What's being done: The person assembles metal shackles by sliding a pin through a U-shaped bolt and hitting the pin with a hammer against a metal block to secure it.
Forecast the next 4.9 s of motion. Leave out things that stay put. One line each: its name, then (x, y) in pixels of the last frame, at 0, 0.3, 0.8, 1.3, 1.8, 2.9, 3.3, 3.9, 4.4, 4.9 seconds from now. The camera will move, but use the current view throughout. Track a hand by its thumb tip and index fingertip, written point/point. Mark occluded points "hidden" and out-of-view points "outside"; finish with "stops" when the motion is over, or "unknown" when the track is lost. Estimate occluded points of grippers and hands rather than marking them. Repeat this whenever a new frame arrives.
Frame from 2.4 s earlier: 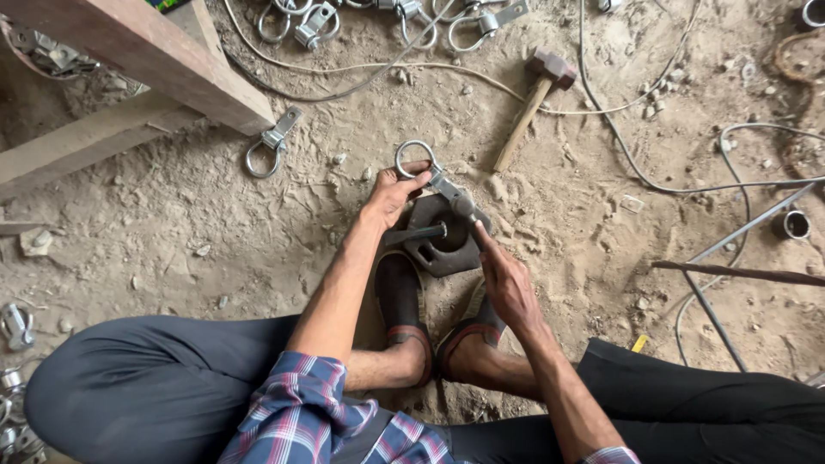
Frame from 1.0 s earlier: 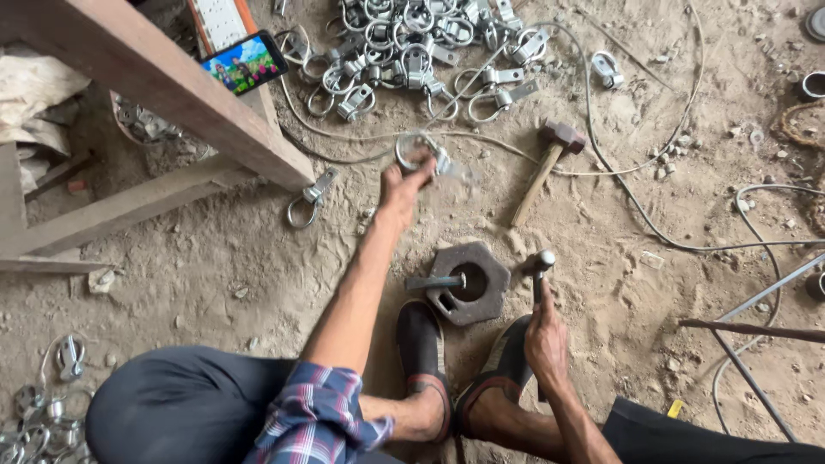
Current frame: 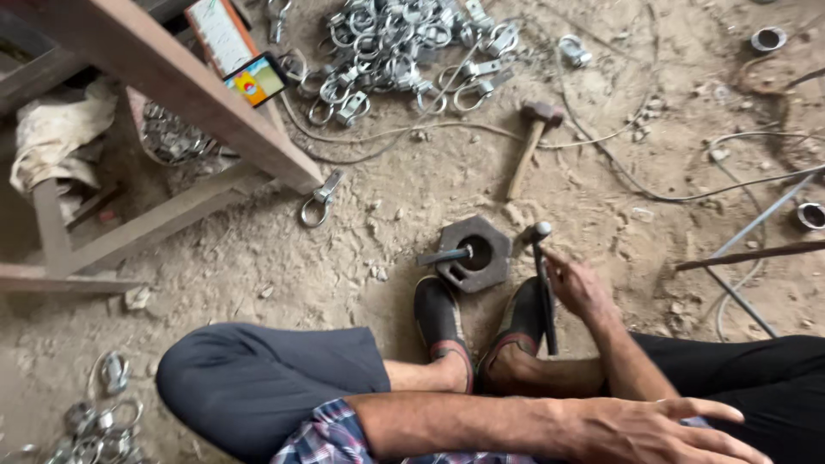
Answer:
silver ring shackle with flat tab: (322, 197) (322, 197) (322, 197) (322, 197) (322, 197) (325, 189) (387, 204) (423, 233) (406, 222) (427, 232)
dark metal pin: (446, 255) (446, 255) (446, 255) (446, 255) (446, 255) (446, 255) (446, 255) (446, 255) (444, 264) (429, 289)
left hand: outside outside outside (517, 252)/(508, 260) (373, 189)/(376, 202) (325, 195)/(306, 187) (379, 202)/(380, 195) (399, 241)/(417, 241) (381, 236)/(400, 229) (429, 238)/(428, 235)
right hand: (547, 266)/(543, 250) (547, 254)/(557, 265) (592, 210)/(594, 219) (504, 278)/(486, 253) outside (446, 391)/(414, 358) (487, 306)/(473, 287) (473, 286)/(476, 255) (458, 283)/(463, 269) (440, 309)/(441, 287)

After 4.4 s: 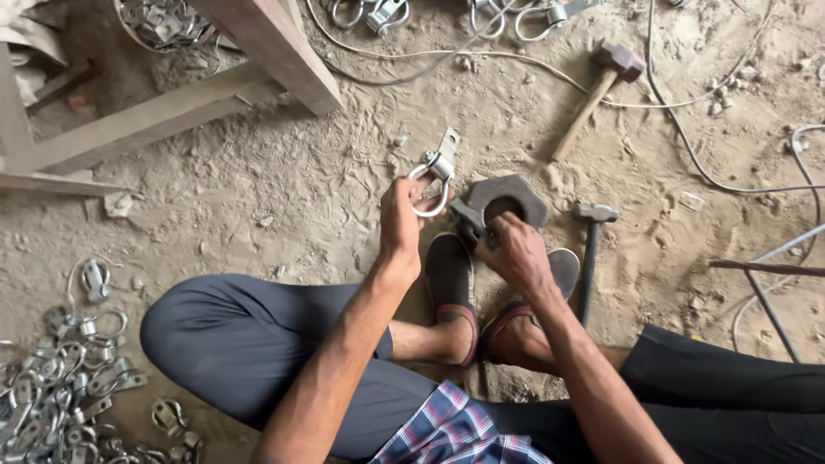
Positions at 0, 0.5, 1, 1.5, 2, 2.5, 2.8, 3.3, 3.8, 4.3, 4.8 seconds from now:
silver ring shackle with flat tab: (438, 170) (467, 188) (500, 221) (537, 222) (528, 235) (537, 245) (523, 227) (461, 228) (459, 215) stops
small hammer with dark metal handle: (590, 259) (590, 259) (590, 259) (590, 259) (590, 259) (590, 259) (590, 259) (590, 259) (583, 252) (579, 251) (594, 235)
dark metal pin: (469, 220) (453, 252) (469, 254) stops
left hand: (407, 183)/(429, 176) (467, 195)/(465, 190) (497, 253)/(496, 229) (514, 323)/(521, 275) (490, 239)/(483, 220) (485, 234)/(477, 211) (503, 223)/(455, 178) (460, 219)/(466, 239) (467, 214)/(466, 231) stops
right hand: (482, 243)/(489, 228) (461, 272)/(464, 247) (547, 235)/(538, 215) (531, 231)/(540, 217) (538, 237)/(532, 230) (541, 250)/(543, 231) (530, 236)/(531, 226) (555, 241)/(573, 211) (578, 261)/(597, 266) (567, 276)/(596, 277) (586, 245)/(595, 259)

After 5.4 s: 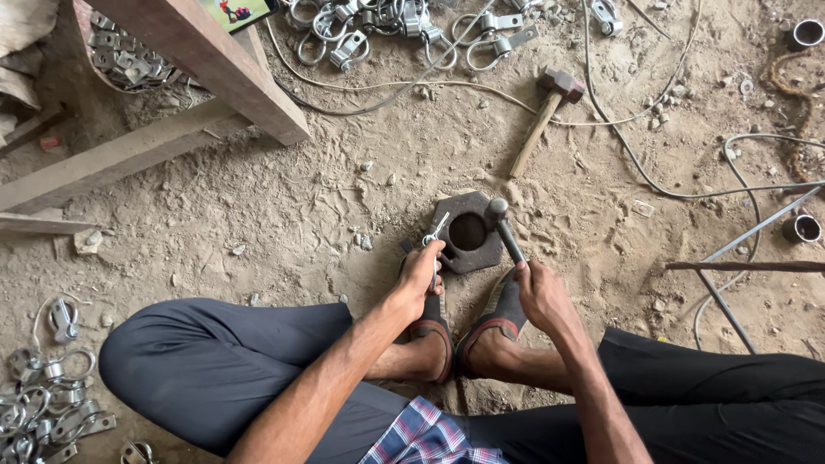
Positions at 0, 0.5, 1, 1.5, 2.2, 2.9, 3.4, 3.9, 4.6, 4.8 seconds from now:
silver ring shackle with flat tab: (433, 240) (436, 243) (436, 240) (439, 242) (439, 242) (424, 232) (404, 233) (412, 234) stops
small hammer with dark metal handle: (512, 245) (509, 251) (513, 252) (512, 250) (513, 250) (508, 251) (510, 253) (483, 244) (470, 245) (472, 245)
left hand: (441, 244)/(439, 255) (446, 246)/(440, 262) (446, 245)/(440, 260) (448, 247)/(442, 263) (449, 248)/(443, 264) (432, 243)/(425, 234) (403, 252)/(401, 219) (408, 253)/(415, 222) stops
right hand: (523, 263)/(518, 278) (512, 281)/(525, 281) (513, 279)/(521, 282) (514, 279)/(522, 282) (514, 279)/(521, 281) (507, 275)/(520, 282) (511, 275)/(522, 269) (481, 266)/(490, 265) (473, 270)/(486, 274) (472, 270)/(487, 271)

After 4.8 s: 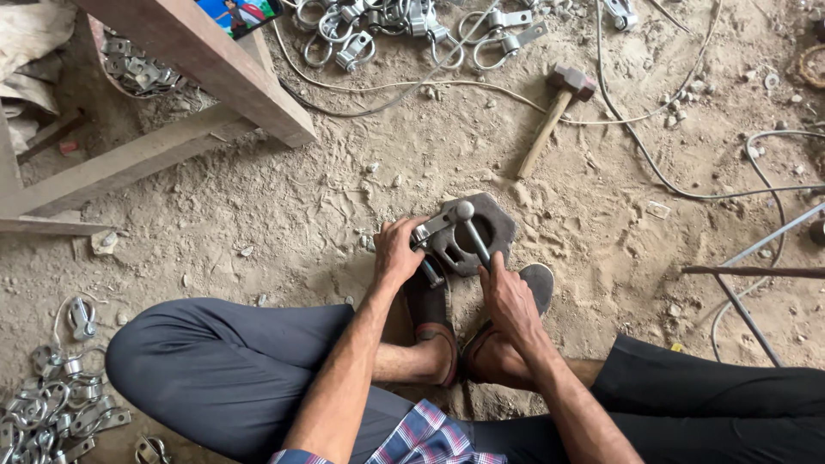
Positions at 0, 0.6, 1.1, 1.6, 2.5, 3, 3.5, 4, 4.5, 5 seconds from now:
right hand: (481, 269)/(495, 271) (488, 269)/(496, 237) (482, 270)/(484, 236) (487, 270)/(484, 236) (482, 265)/(482, 235) (483, 263)/(480, 231) (484, 268)/(480, 237) (477, 273)/(472, 240) (482, 276)/(476, 247) (487, 269)/(487, 235)

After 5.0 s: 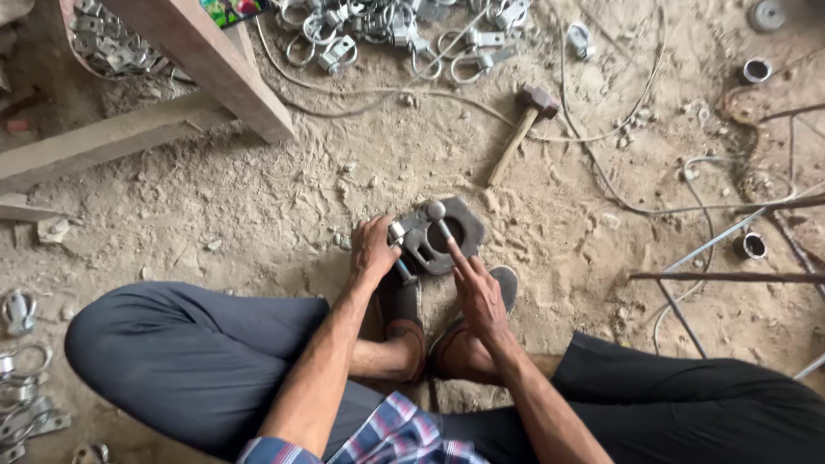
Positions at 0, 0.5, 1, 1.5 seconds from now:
silver ring shackle with flat tab: (398, 231) (396, 227) (399, 213) (398, 230)
left hand: (395, 251)/(389, 217) (399, 241)/(386, 219) (401, 218)/(403, 218) (394, 238)/(397, 242)
right hand: (454, 272)/(454, 240) (465, 267)/(463, 236) stops

